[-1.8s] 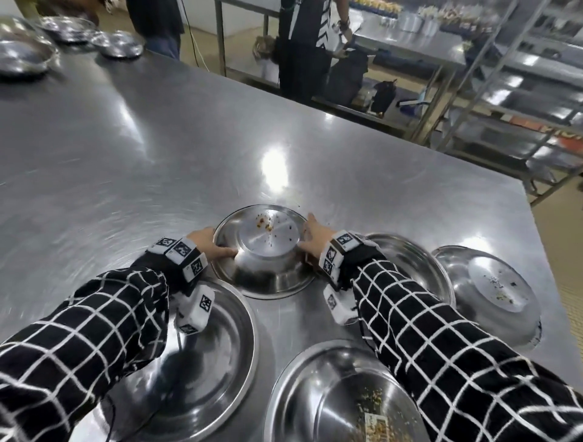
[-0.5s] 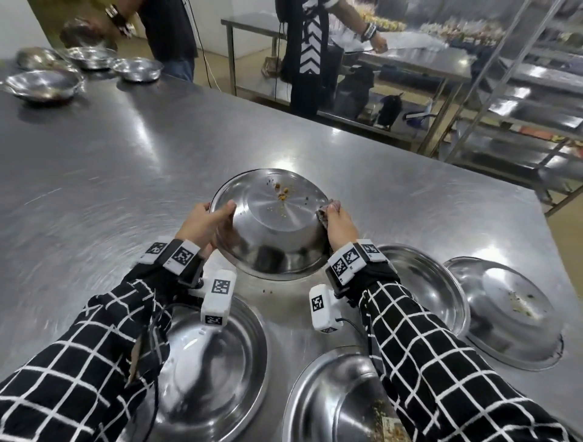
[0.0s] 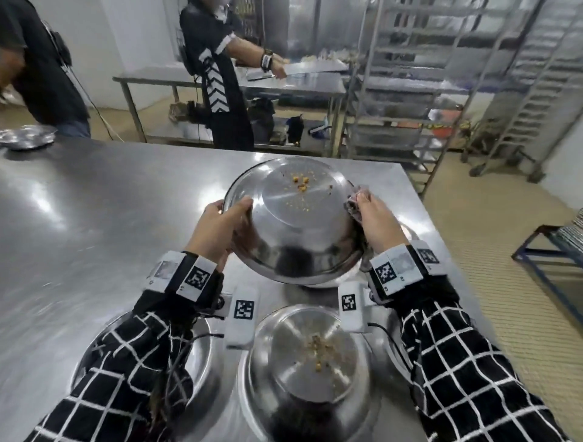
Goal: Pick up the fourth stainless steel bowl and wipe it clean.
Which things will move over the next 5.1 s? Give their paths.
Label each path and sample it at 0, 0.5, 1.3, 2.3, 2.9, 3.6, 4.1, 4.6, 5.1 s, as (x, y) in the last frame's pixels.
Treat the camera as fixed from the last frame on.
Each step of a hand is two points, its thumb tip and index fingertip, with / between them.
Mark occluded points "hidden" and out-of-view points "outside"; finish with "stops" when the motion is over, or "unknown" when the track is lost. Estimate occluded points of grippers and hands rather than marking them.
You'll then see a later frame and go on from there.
round stainless steel bowl: (294, 220) outside outside outside outside outside outside outside outside
small grey-pink cloth: (354, 204) outside outside outside outside outside outside outside outside
left hand: (249, 197)/(247, 208) (545, 282)/(518, 290) outside outside outside outside outside outside outside
right hand: (362, 190)/(356, 190) outside outside outside outside outside outside outside outside

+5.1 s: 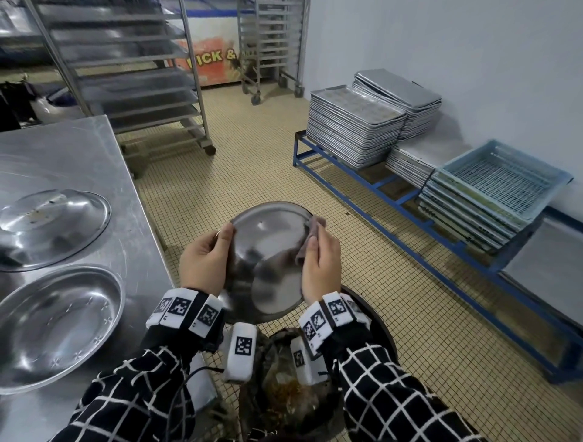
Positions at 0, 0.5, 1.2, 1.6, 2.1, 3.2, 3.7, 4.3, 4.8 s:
round stainless steel bowl: (268, 261) (275, 260) (270, 262) (270, 272) (283, 286) (275, 271) (289, 264) (297, 282) (286, 281)
small grey-pink cloth: (310, 237) (321, 232) (309, 221) (327, 237) (304, 232) (300, 213) (343, 249) (325, 229) (299, 226)
left hand: (230, 223)/(234, 251) (237, 221)/(240, 243) (230, 226)/(238, 255) (218, 236)/(230, 247) (260, 245)/(258, 258) (269, 225)/(261, 247) (267, 228)/(261, 239) (284, 241)/(275, 243) (273, 232)/(268, 259)
right hand: (306, 235)/(308, 220) (324, 231)/(318, 223) (316, 226)/(315, 220) (330, 240)/(324, 237) (309, 231)/(306, 228) (289, 238)/(295, 214) (343, 248)/(334, 247) (325, 229)/(324, 235) (288, 251)/(289, 233)

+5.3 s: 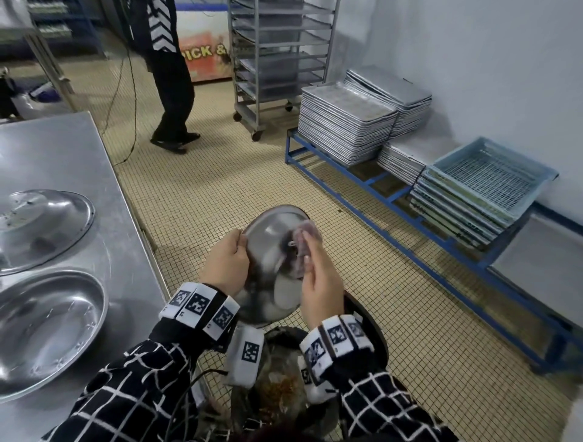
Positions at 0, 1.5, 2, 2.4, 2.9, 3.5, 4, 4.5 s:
round stainless steel bowl: (271, 265) (285, 251) (291, 292) (274, 285) (275, 257) (279, 261) (282, 265) (278, 274)
small grey-pink cloth: (302, 244) (343, 269) (326, 238) (287, 227) (326, 246) (327, 237) (282, 213) (335, 261)
left hand: (243, 234)/(248, 250) (227, 221)/(239, 238) (261, 247)/(264, 261) (253, 230)/(260, 253) (235, 214)/(246, 242) (235, 217)/(244, 245) (246, 219)/(255, 243) (227, 227)/(236, 252)
right hand: (302, 264)/(302, 233) (351, 250)/(340, 245) (329, 234)/(318, 236) (273, 261)/(271, 242) (329, 239)/(327, 226) (336, 232)/(325, 237) (271, 233)/(273, 214) (341, 255)/(327, 263)

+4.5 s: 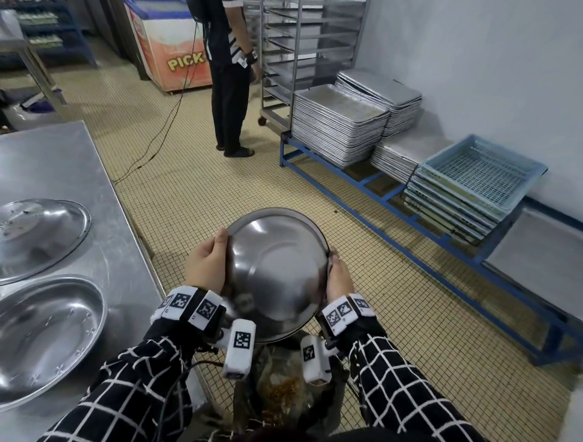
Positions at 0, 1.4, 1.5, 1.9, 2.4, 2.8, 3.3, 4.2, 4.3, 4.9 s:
round stainless steel bowl: (275, 273) (276, 251) (285, 265) (274, 215) (252, 253) (273, 255) (266, 243) (279, 211) (278, 216) (294, 220)
small grey-pink cloth: (331, 259) (322, 283) (337, 285) (327, 270) (314, 253) (261, 244) (303, 224) (262, 254) (296, 248) (331, 233)
left hand: (223, 228)/(233, 252) (214, 221)/(230, 255) (233, 224)/(236, 251) (250, 246)/(241, 233) (213, 239)/(218, 240) (231, 231)/(233, 242) (227, 226)/(230, 237) (238, 210)/(242, 205) (239, 212)/(245, 206) (254, 216)/(263, 216)
right hand: (336, 252)/(323, 261) (348, 246)/(317, 267) (341, 240)/(324, 259) (324, 246)/(328, 235) (314, 247)/(310, 239) (269, 271)/(254, 258) (307, 230)/(305, 216) (267, 268)/(262, 244) (288, 265)/(285, 243) (339, 228)/(349, 210)

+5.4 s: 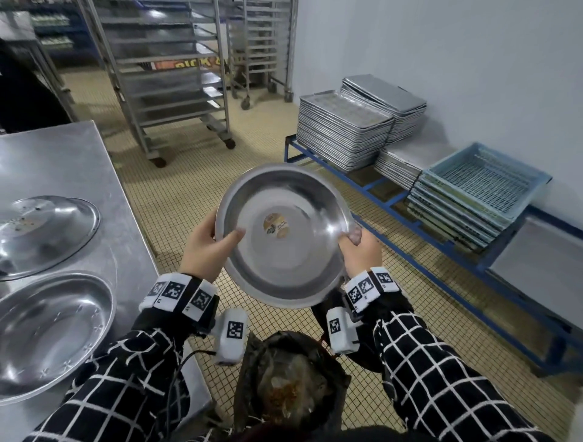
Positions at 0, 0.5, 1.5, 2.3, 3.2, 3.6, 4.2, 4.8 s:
round stainless steel bowl: (285, 234) (253, 176) (270, 177) (280, 223) (254, 203) (252, 200) (261, 190) (275, 210)
small grey-pink cloth: (353, 235) (316, 238) (267, 233) (348, 218) (270, 239) (285, 230) (288, 229) (338, 223)
left hand: (247, 228)/(241, 211) (232, 227)/(233, 220) (228, 191)/(235, 193) (235, 221)/(233, 210) (221, 219)/(218, 206) (215, 209)/(217, 196) (225, 201)/(227, 190) (241, 225)/(227, 203)
right hand: (342, 234)/(345, 241) (317, 219)/(317, 220) (256, 254)/(250, 229) (337, 219)/(338, 225) (259, 251)/(261, 246) (279, 251)/(275, 235) (282, 244)/(279, 224) (330, 218)/(332, 223)

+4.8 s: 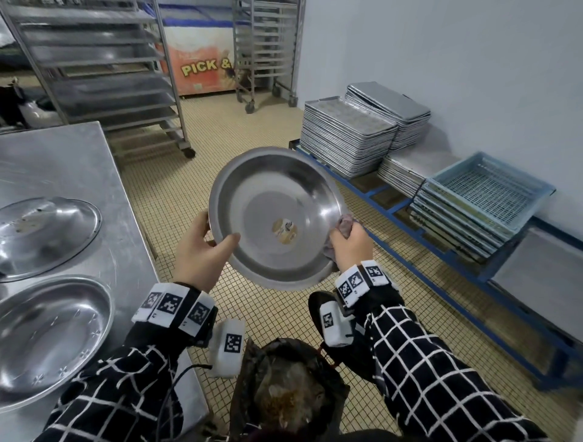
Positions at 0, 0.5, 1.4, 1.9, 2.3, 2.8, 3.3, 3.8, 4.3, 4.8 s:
round stainless steel bowl: (278, 218) (233, 193) (245, 212) (269, 229) (273, 237) (280, 222) (276, 229) (282, 233) (273, 215) (273, 237)
small grey-pink cloth: (341, 232) (301, 250) (240, 256) (330, 224) (336, 236) (343, 239) (346, 222) (349, 226) (333, 239) (343, 227)
left hand: (243, 233)/(230, 210) (210, 237)/(206, 219) (208, 222)/(212, 219) (232, 236)/(239, 229) (230, 242)/(235, 236) (245, 244)/(240, 228) (227, 239)/(231, 240) (231, 231)/(246, 234) (245, 232)/(255, 232) (220, 225)/(240, 233)
right hand: (333, 227)/(335, 232) (298, 234)/(292, 243) (247, 284)/(240, 259) (311, 244)/(322, 220) (328, 233)/(329, 236) (336, 228)/(334, 242) (338, 216)/(340, 223) (339, 220)/(342, 229) (324, 233)/(327, 239) (335, 223)/(339, 229)

